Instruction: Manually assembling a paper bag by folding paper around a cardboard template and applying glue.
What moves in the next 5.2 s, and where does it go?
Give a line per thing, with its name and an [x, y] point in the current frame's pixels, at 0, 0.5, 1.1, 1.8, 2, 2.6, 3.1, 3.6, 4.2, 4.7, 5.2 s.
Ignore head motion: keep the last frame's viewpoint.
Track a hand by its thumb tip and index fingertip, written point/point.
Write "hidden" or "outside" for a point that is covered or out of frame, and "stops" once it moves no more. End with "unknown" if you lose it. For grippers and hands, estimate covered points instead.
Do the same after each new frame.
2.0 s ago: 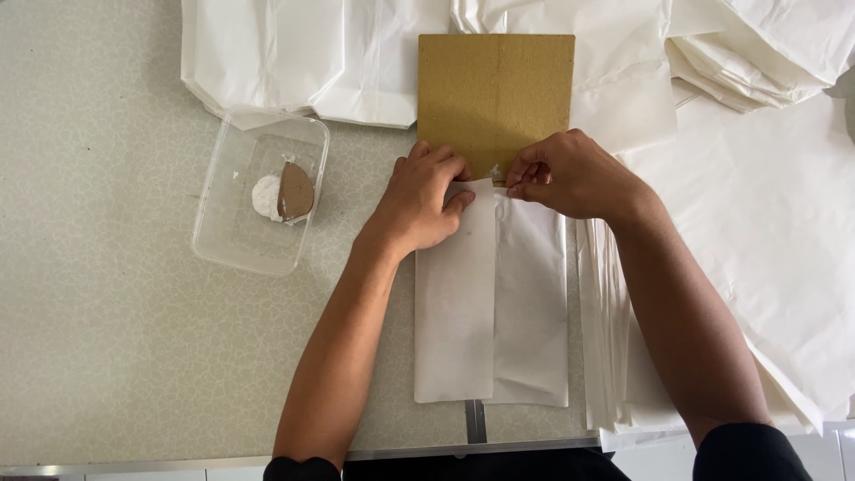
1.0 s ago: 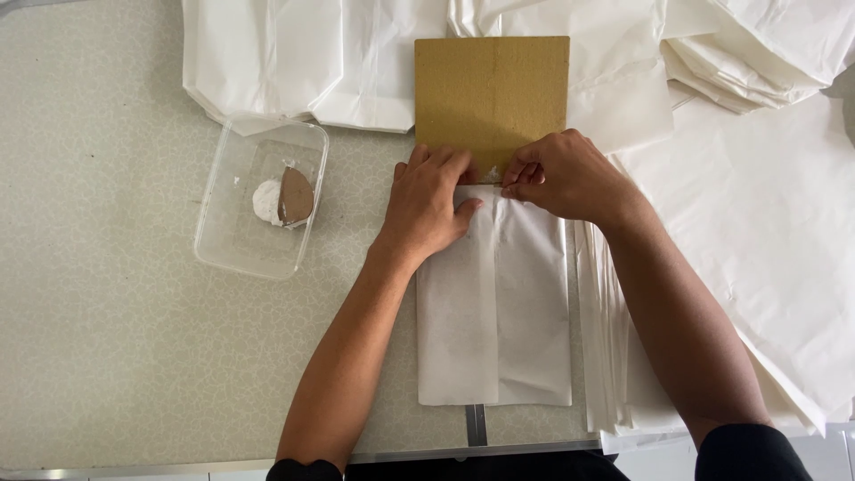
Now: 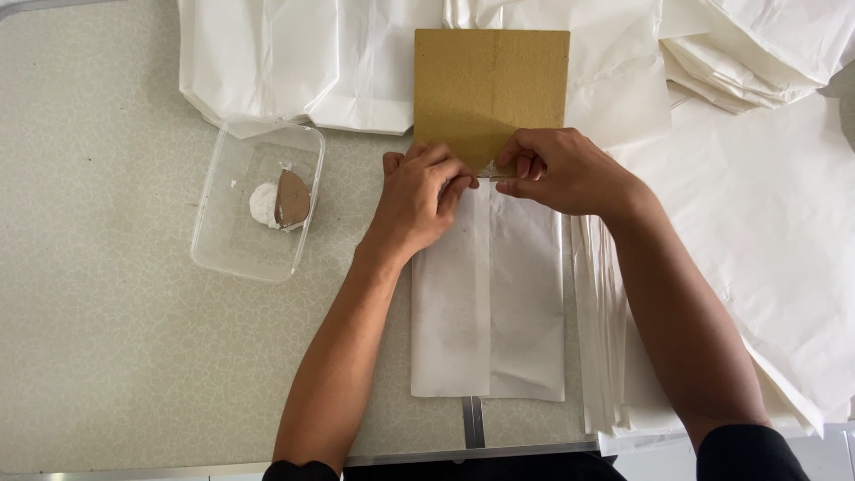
left hand: [471, 182]/[470, 186] [489, 198]/[478, 201] [480, 184]/[464, 208] [470, 187]/[474, 136] [469, 187]/[474, 134] [470, 189]/[473, 134] [468, 178]/[466, 123] [468, 181]/[466, 125] [473, 227]/[476, 202] [485, 362]/[488, 256] [466, 219]/[469, 228]
right hand: [499, 191]/[505, 170] [500, 191]/[503, 165] [493, 192]/[501, 167] [491, 207]/[504, 172] [482, 247]/[496, 188] [483, 318]/[487, 257] [480, 306]/[479, 255] [477, 325]/[480, 271] [499, 282]/[507, 234] [498, 364]/[483, 263] [511, 223]/[513, 225]

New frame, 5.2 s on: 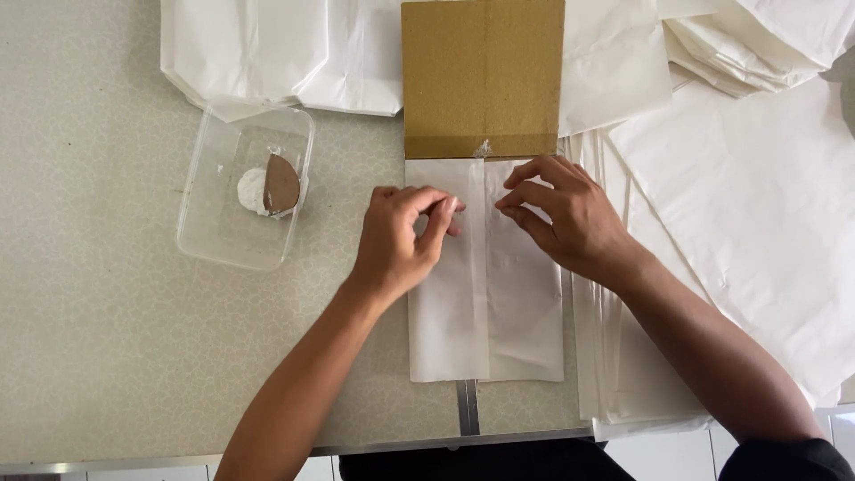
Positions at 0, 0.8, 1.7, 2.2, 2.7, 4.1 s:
left hand: [459, 204]/[462, 214] [455, 153]/[447, 176] [457, 156]/[455, 163] [440, 171]/[443, 125] [446, 169]/[458, 143] [448, 177]/[454, 138]
right hand: [506, 208]/[507, 210] [486, 189]/[482, 171] [497, 173]/[509, 175] [478, 191]/[501, 156] [460, 275]/[461, 200] [423, 426]/[404, 359]

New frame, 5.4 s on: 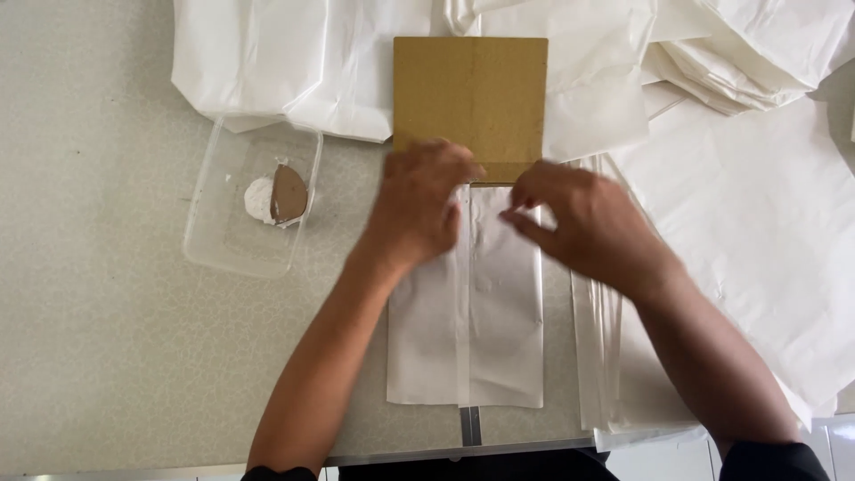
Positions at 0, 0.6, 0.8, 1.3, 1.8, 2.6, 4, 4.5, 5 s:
left hand: [448, 204]/[473, 174] [496, 244]/[523, 223] [497, 242]/[521, 220] [496, 243]/[521, 220] [497, 241]/[521, 219] [499, 243]/[522, 218] [438, 164]/[433, 119] [441, 168]/[435, 128] [443, 169]/[437, 131]
right hand: [508, 220]/[511, 213] [544, 229]/[555, 201] [535, 275]/[540, 211] [547, 185]/[565, 165] [539, 258]/[546, 206] [533, 349]/[516, 323] [500, 367]/[483, 339] [475, 331]/[470, 320] [489, 357]/[467, 339]

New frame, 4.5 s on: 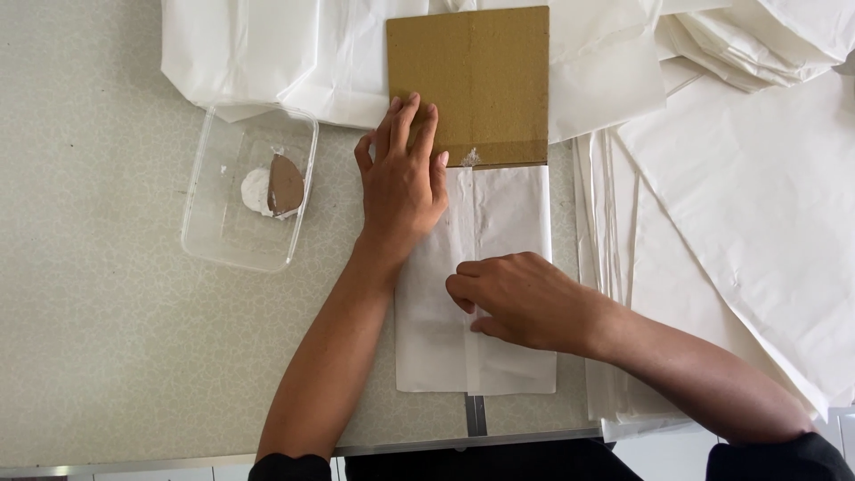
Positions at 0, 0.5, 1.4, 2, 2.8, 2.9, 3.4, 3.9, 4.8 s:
brown cardboard template: [470, 90] [470, 90] [484, 106] [493, 106] [492, 108] [494, 107] [491, 109] [503, 111] [478, 106]
white paper sleeve with center seam: [474, 281] [474, 281] [490, 301] [481, 300] [484, 296] [480, 296] [473, 299] [484, 309] [486, 298]
left hand: [442, 155]/[435, 113] [444, 156]/[437, 116] [441, 151]/[426, 107] [442, 185]/[440, 114] [437, 188]/[443, 121] [436, 187]/[444, 121] [425, 188]/[427, 91] [438, 182]/[394, 102] [422, 152]/[383, 102]
right hand: [478, 324]/[472, 312] [492, 349]/[470, 331] [537, 199]/[554, 159] [486, 214]/[474, 202] [423, 426]/[436, 383] [423, 448]/[439, 406] [532, 158]/[599, 121] [549, 97]/[636, 24] [575, 97]/[586, 111]

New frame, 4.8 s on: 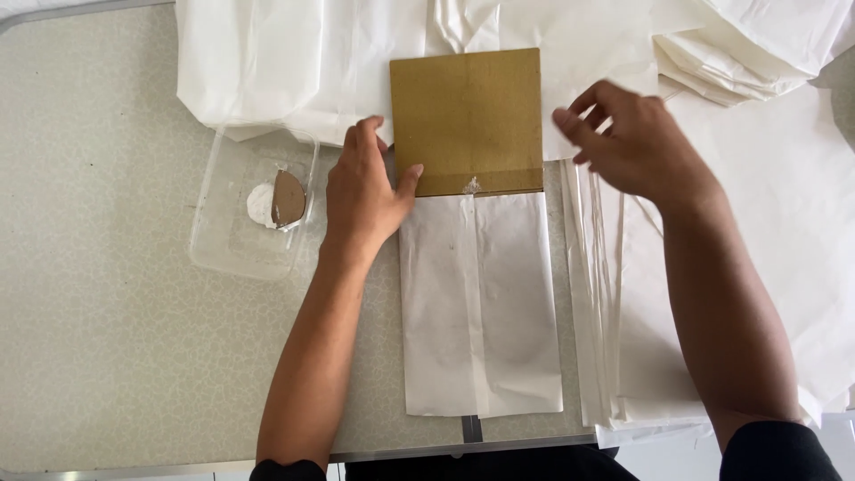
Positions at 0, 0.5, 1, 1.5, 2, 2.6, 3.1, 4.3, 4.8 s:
brown cardboard template: [469, 124] [467, 112] [465, 105] [443, 113] [479, 111] [421, 24] [429, 61] [498, 394] [512, 386]
white paper sleeve with center seam: [478, 305] [477, 312] [451, 316] [433, 312] [479, 308] [510, 246] [558, 235] [512, 200] [503, 215]
finished white paper bag: [588, 69] [588, 69] [588, 69] [649, 39] [631, 16] [572, 13] stops
left hand: [417, 167]/[380, 122] [430, 157]/[422, 128] [412, 150]/[410, 120] [397, 149]/[396, 133] [430, 147]/[431, 131] [372, 98]/[367, 89] [336, 121]/[365, 99] [338, 189]/[431, 186] [467, 195]/[454, 172]
right hand: [557, 114]/[569, 127] [536, 138]/[555, 116] [574, 94]/[663, 27] [678, 47]/[709, 34] [659, 49]/[702, 7] [549, 148]/[545, 110] [561, 113]/[567, 108] [410, 326]/[413, 301] [476, 126]/[481, 99]

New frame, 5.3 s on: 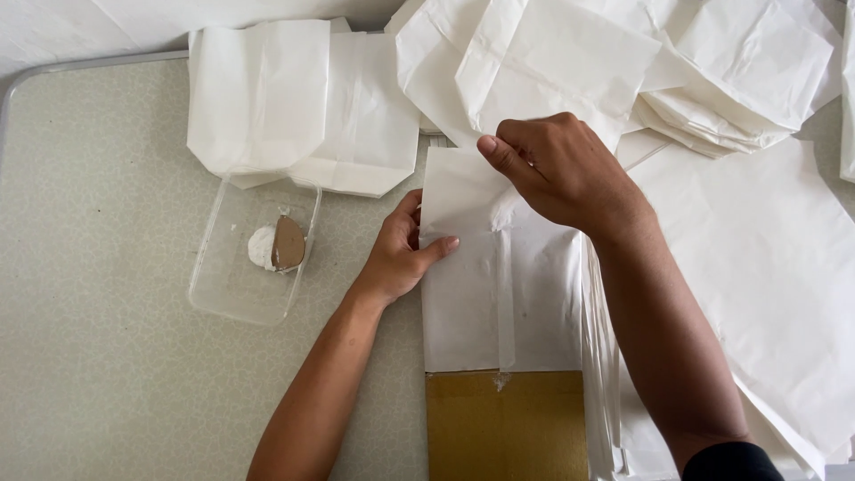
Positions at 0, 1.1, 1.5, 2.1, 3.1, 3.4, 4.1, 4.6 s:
brown cardboard template: [506, 430] [475, 432] [456, 445] stops
white paper sleeve with center seam: [504, 262] [487, 265] [482, 266] [491, 262] [488, 265] [484, 274] stops
left hand: [460, 242]/[452, 200] [443, 229]/[423, 185] [443, 226]/[419, 189] [422, 222]/[421, 197] [473, 258]/[468, 256] [470, 281]/[468, 269] [489, 312]/[470, 256] [500, 319]/[483, 282]
right hand: [490, 136]/[523, 181] [467, 163]/[501, 202] [464, 234]/[478, 198] [474, 181]/[477, 166] [470, 177]/[489, 172] [451, 203]/[478, 199] [467, 227]/[452, 195] [467, 272]/[446, 235]

